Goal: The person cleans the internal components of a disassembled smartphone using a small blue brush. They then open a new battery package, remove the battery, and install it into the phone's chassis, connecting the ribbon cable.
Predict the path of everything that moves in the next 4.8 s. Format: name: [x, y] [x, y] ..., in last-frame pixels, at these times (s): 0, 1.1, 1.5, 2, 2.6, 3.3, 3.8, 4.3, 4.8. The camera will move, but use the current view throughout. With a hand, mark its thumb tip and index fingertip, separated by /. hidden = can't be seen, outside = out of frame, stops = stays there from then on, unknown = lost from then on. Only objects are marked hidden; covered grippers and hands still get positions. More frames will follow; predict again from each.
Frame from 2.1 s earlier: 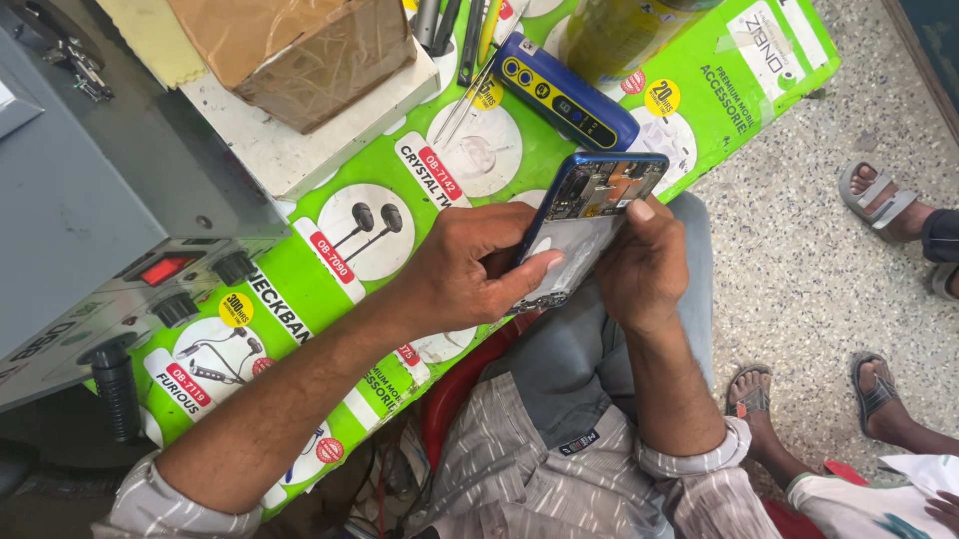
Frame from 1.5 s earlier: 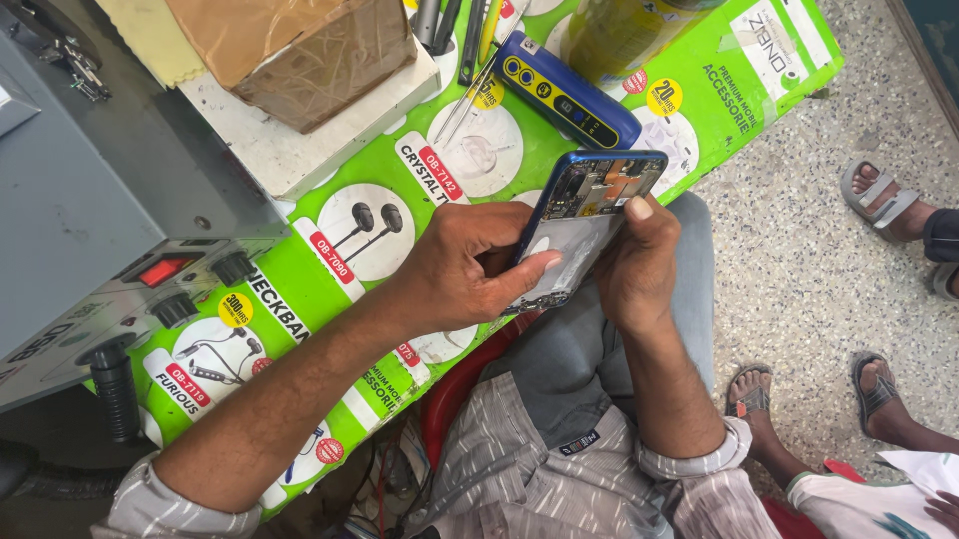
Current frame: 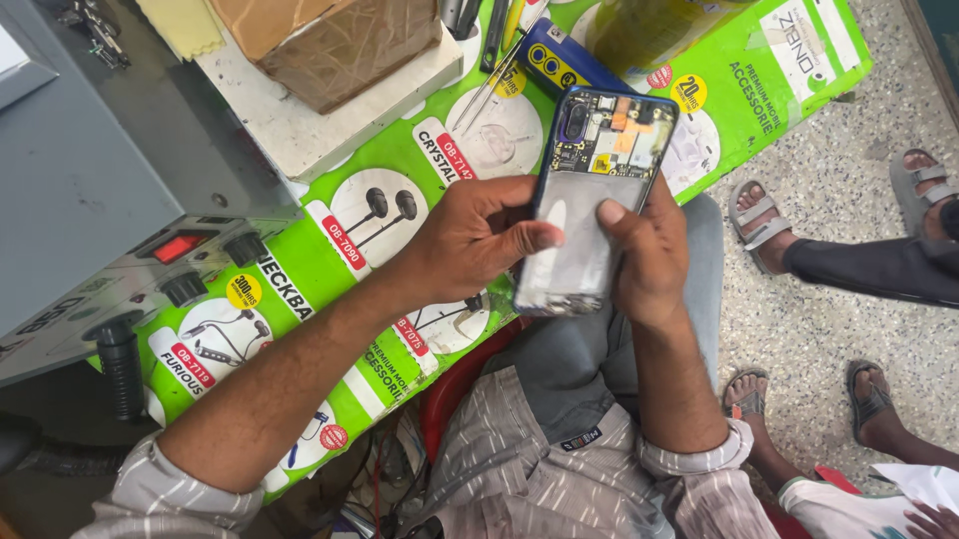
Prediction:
opened blue smartphone: [593, 201] [629, 158] [625, 163] [615, 166] [597, 180] [586, 178] [586, 170] [584, 168] [577, 154]
left hand: [556, 234]/[570, 220] [553, 203]/[547, 181] [546, 197]/[544, 186] [539, 195]/[534, 193] [548, 202]/[516, 206] [540, 193]/[498, 210] [523, 176]/[519, 194] [521, 174]/[517, 195] [514, 173]/[511, 186]
right hand: [609, 211]/[604, 152] [641, 192]/[653, 147] [635, 198]/[648, 155] [623, 202]/[637, 162] [595, 217]/[600, 182] [589, 211]/[584, 170] [570, 227]/[601, 140] [551, 253]/[589, 142] [540, 243]/[579, 135]

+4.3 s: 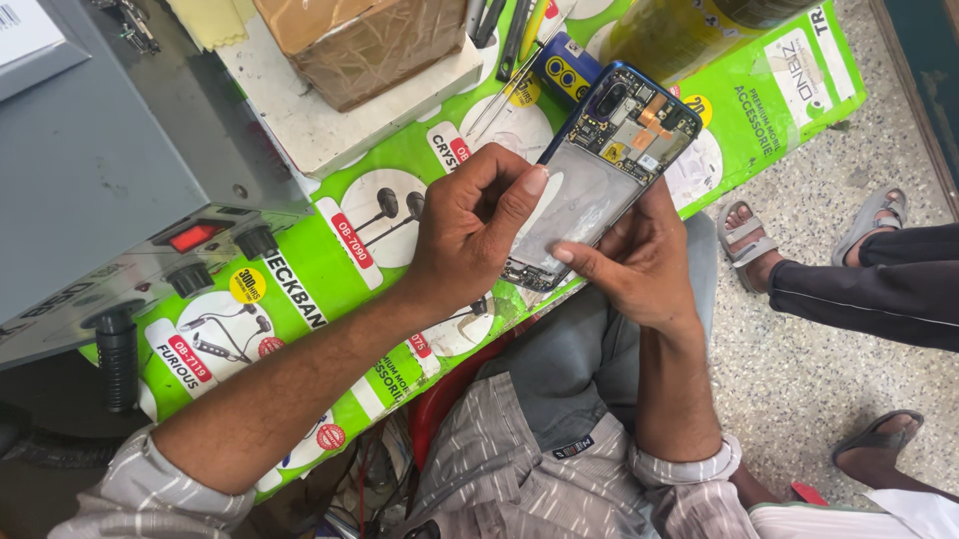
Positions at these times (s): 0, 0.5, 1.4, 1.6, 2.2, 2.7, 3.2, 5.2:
opened blue smartphone: [596, 178] [591, 164] [598, 170] [594, 172] [599, 178] [598, 179] [600, 175] [388, 166]
left hand: [537, 180]/[530, 200] [532, 178]/[526, 191] [544, 189]/[522, 194] [543, 187]/[522, 193] [549, 193]/[522, 197] [547, 192]/[522, 196] [551, 215]/[527, 204] [363, 100]/[384, 116]
right hand: [560, 259]/[601, 153] [549, 249]/[592, 146] [543, 255]/[564, 179] [541, 255]/[561, 183] [547, 259]/[560, 190] [548, 268]/[558, 200] [561, 262]/[568, 195] [332, 233]/[322, 203]

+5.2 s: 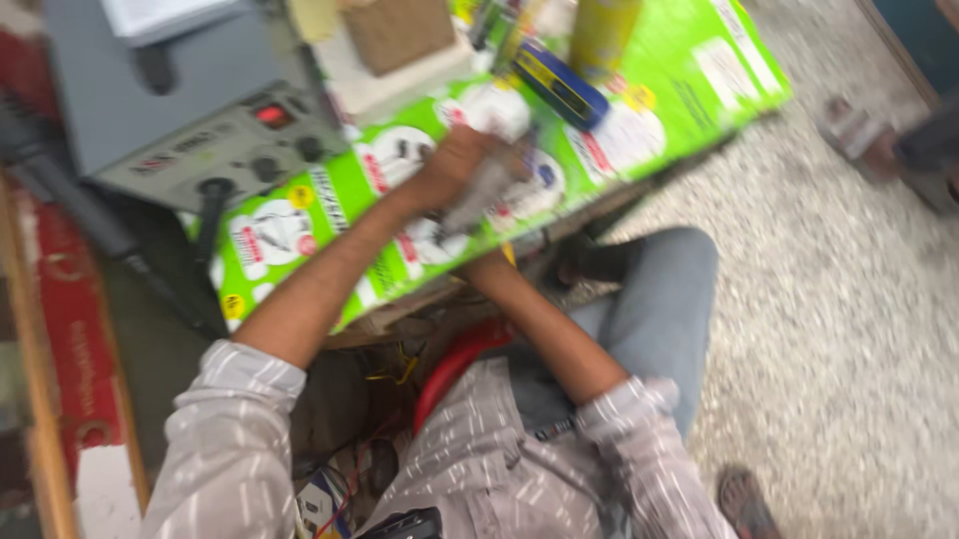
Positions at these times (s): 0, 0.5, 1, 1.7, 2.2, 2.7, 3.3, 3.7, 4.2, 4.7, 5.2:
opened blue smartphone: [489, 183] [540, 251] [596, 255] [608, 231] stops
white battery box: [168, 15] [168, 15] outside [436, 80] [555, 211] [500, 207] [480, 193] [474, 195] [483, 199] [487, 182] [498, 165]
left hand: [483, 133]/[491, 150] [570, 217]/[529, 220] [569, 243]/[589, 221] [581, 241]/[578, 186] [527, 290]/[588, 120] [568, 224]/[564, 165] [575, 204]/[603, 187] [578, 223]/[596, 210] [564, 212]/[602, 247] [564, 204]/[563, 215] [576, 216]/[580, 213]
right hand: [419, 234]/[418, 209] [504, 387]/[495, 340] [169, 29]/outside [433, 188]/outside [555, 295]/[660, 231] [602, 277]/[623, 245] [582, 241]/[609, 222] [566, 267]/[597, 233] [575, 275]/[603, 267] [553, 309]/[577, 287] [570, 265]/[586, 232]

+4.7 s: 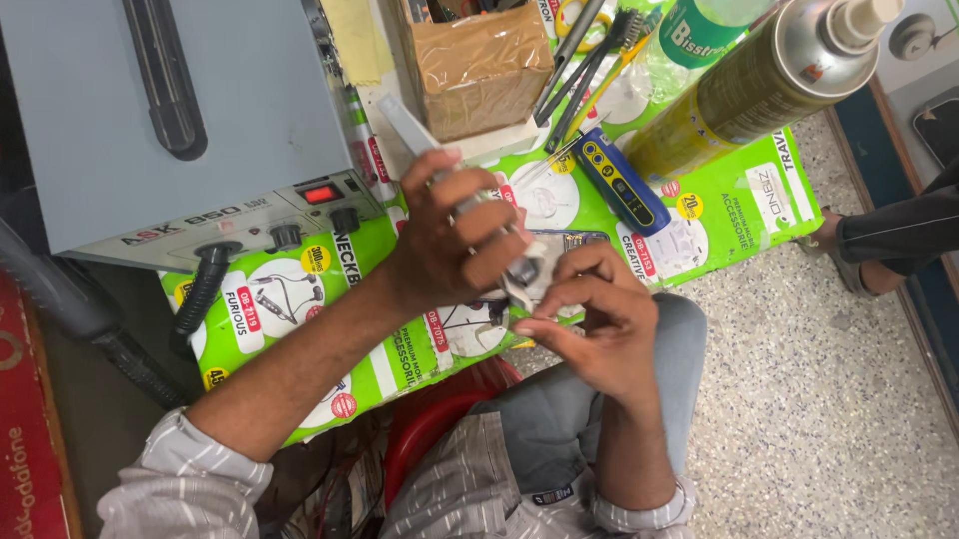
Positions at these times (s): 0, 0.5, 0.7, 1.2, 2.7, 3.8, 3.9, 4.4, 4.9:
white battery box: [462, 202] [465, 190] [478, 192] [524, 260] [548, 334] [521, 355] [537, 330] [526, 269] [438, 198]
gray tray with black battery: hidden hidden hidden hidden [580, 242] [812, 230] [799, 231] [708, 215] [719, 214]
translucent white pouch: hidden hidden hidden hidden hidden [748, 231] [736, 232] [724, 236] [711, 240]
left hand: [528, 227]/[524, 240] [542, 239]/[542, 236] [541, 231]/[561, 230] [535, 276]/[622, 238] [537, 286]/[584, 329] [480, 417]/[556, 330] [490, 401]/[566, 301] [520, 312]/[518, 157] unknown
right hand: [522, 334]/[545, 311] [539, 288]/[553, 254] [549, 275]/[564, 257] [595, 306]/[595, 286] [613, 270]/[652, 212] [848, 250]/[876, 237] [830, 248]/[877, 240] [736, 217]/[783, 201] [728, 245]/[736, 249]

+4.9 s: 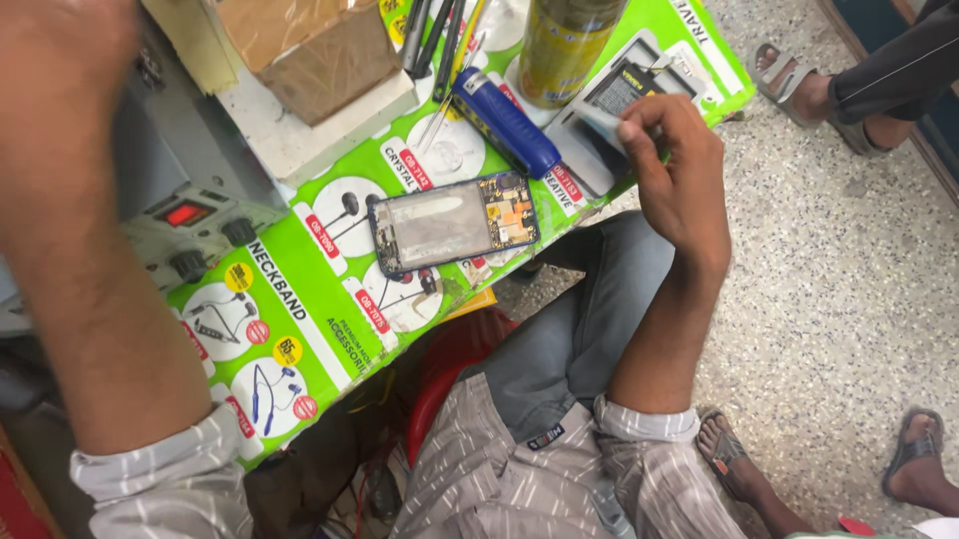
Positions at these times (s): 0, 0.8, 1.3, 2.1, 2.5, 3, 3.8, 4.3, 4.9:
white battery box: [96, 149] outside stops
translucent white pouch: [605, 127] [547, 189] [474, 119] [488, 137] [469, 146] [459, 140] [447, 134] stops
small blue adhesive strip: hidden [549, 161] [498, 99] [494, 133] [476, 146] [457, 146] hidden hidden hidden
right hand: [622, 128]/[635, 130] [624, 124]/[619, 148] [536, 129]/[546, 81] [532, 139]/[543, 134] [514, 145]/[544, 125] [489, 154]/[509, 115] [497, 142]/[515, 120] [503, 140]/[513, 102] [488, 156]/[516, 114]

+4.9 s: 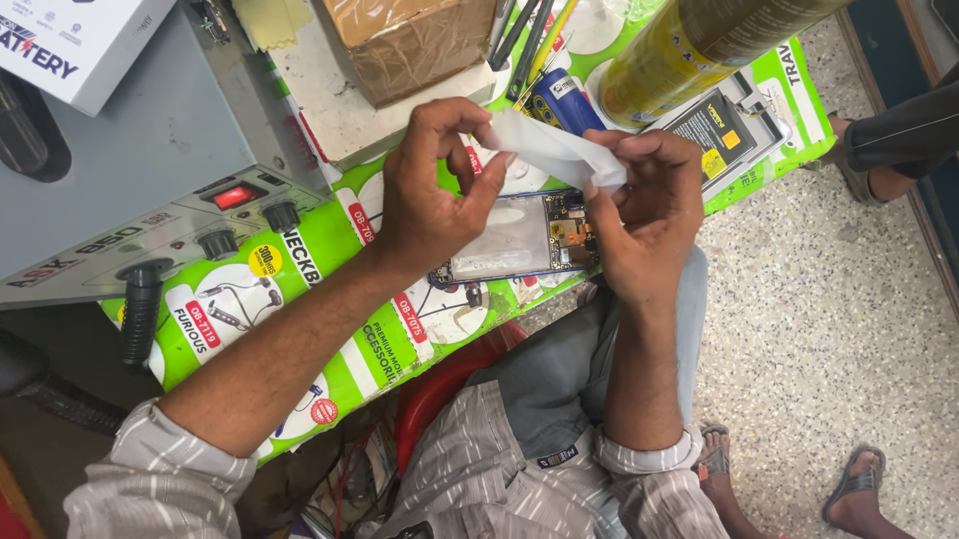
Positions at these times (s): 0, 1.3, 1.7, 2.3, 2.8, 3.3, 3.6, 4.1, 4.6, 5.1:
translucent white pouch: [556, 151] [591, 172] [586, 177] [576, 172] [568, 172] [557, 168] [560, 174] [563, 167] [656, 138] [532, 90]
small blue adhesive strip: hidden [576, 170] [568, 178] [560, 170] [553, 169] [531, 158] [532, 159] [515, 149] [509, 129] [503, 157]
left hand: [509, 163]/[479, 114] [519, 170]/[516, 88] [524, 190]/[524, 86] [521, 180]/[512, 94] [514, 175]/[504, 103] [492, 157]/[487, 113] [494, 153]/[481, 135] [471, 148]/[483, 126] [466, 135]/[480, 119] [482, 132]/[484, 123]
right hand: [592, 181]/[636, 145] [612, 168]/[635, 162] [603, 170]/[623, 161] [593, 167]/[618, 156] [581, 172]/[604, 157] [590, 169]/[602, 151] [605, 162]/[602, 145] [618, 156]/[615, 135] [700, 157]/[732, 148] [521, 195]/[589, 117]

